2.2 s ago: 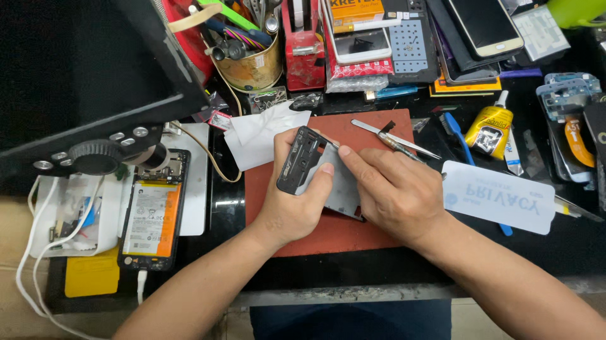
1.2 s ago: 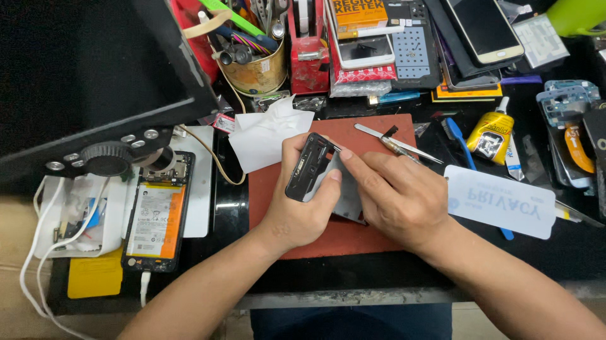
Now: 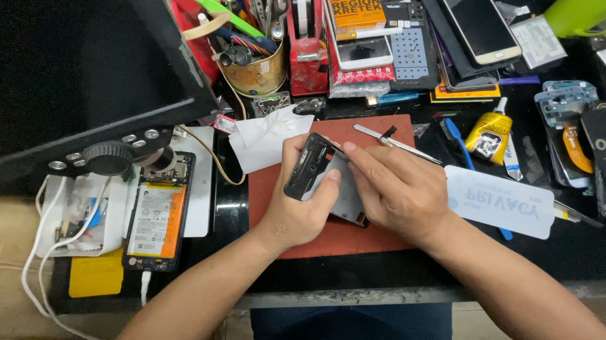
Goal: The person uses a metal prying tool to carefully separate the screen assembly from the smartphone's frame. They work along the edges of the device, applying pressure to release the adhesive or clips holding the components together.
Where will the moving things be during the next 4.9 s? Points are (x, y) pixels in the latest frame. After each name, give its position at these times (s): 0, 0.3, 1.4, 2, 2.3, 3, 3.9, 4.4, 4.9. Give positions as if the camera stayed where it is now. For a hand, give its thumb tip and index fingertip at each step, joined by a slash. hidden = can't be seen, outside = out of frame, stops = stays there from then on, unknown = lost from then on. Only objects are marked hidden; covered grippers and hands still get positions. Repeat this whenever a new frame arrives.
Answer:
metal tweezers: (345, 153) (401, 118) hidden (367, 175) (359, 172) (362, 173) (336, 147) (330, 146) (350, 154)
left hand: (327, 174)/(319, 144) (325, 170)/(315, 133) (315, 157)/(308, 134) (316, 160)/(312, 134) (318, 163)/(311, 136) (320, 164)/(313, 138) (319, 162)/(314, 131) (322, 163)/(317, 131) (317, 159)/(312, 130)
right hand: (357, 158)/(346, 150) (402, 132)/(392, 111) (384, 155)/(382, 122) (367, 179)/(346, 160) (357, 175)/(336, 156) (354, 176)/(337, 156) (354, 166)/(343, 158) (354, 161)/(339, 153) (366, 168)/(354, 159)

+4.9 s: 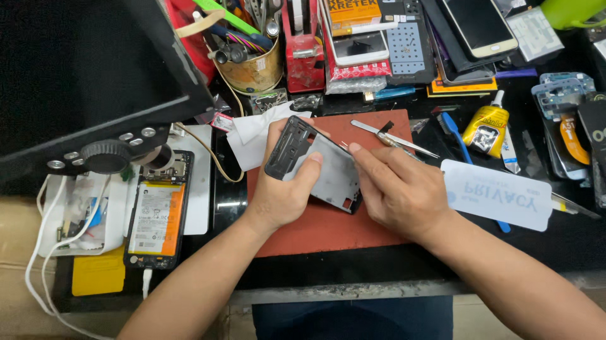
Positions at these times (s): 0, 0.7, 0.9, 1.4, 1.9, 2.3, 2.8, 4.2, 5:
black and grey phone frame: (316, 166) (318, 168) (316, 172) (320, 168) (317, 168) (319, 170) (318, 171) (339, 208) (326, 183)
metal tweezers: (347, 148) (353, 160) (361, 169) (344, 152) (362, 166) (339, 151) (326, 142) (344, 173) (411, 129)
left hand: (314, 154)/(309, 125) (317, 157)/(312, 125) (314, 157)/(307, 127) (313, 155)/(306, 125) (314, 156)/(307, 126) (314, 156)/(307, 126) (316, 161)/(310, 129) (346, 197)/(341, 161) (325, 172)/(320, 133)
right hand: (364, 163)/(351, 153) (353, 160)/(332, 146) (356, 167)/(332, 152) (366, 169)/(345, 154) (356, 165)/(338, 154) (358, 163)/(337, 155) (350, 158)/(325, 148) (364, 171)/(364, 165) (401, 129)/(427, 156)

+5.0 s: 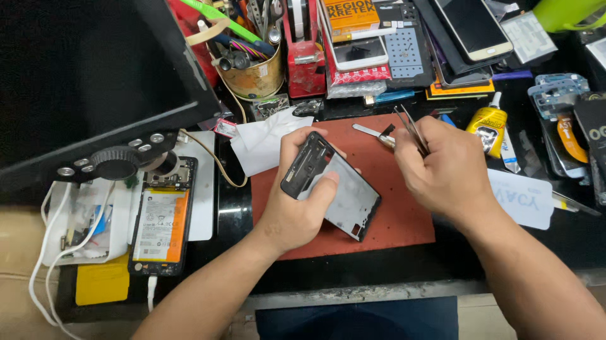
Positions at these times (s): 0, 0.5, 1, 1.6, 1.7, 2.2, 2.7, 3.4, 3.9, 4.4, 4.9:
metal tweezers: (413, 132) (364, 143) (337, 148) (334, 149) (333, 149) (339, 147) (337, 148) (336, 148) (332, 144) (327, 140) (335, 150)
right hand: (404, 133)/(429, 158) (374, 157)/(362, 127) (360, 168)/(345, 148) (357, 173)/(337, 154) (356, 173)/(338, 154) (360, 165)/(348, 150) (361, 168)/(342, 152) (361, 165)/(344, 152) (354, 170)/(336, 153) (349, 163)/(335, 153) (360, 165)/(339, 155)

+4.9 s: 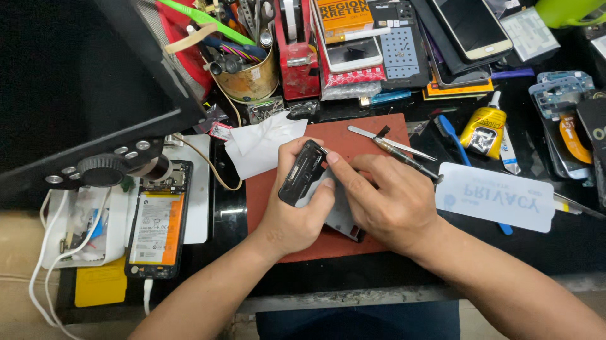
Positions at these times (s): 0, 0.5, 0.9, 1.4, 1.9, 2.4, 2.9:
black and grey phone frame: (320, 186) (320, 186) (322, 187) (320, 188) (324, 198) stops
metal tweezers: (326, 153) (319, 147) (332, 150) (323, 151) (339, 146) (330, 152) (325, 151)
right hand: (351, 169)/(330, 158) (344, 168)/(325, 159) (350, 163)/(336, 154) (349, 165)/(327, 159) (351, 155)/(341, 149) (351, 163)/(339, 155) (355, 167)/(330, 158)

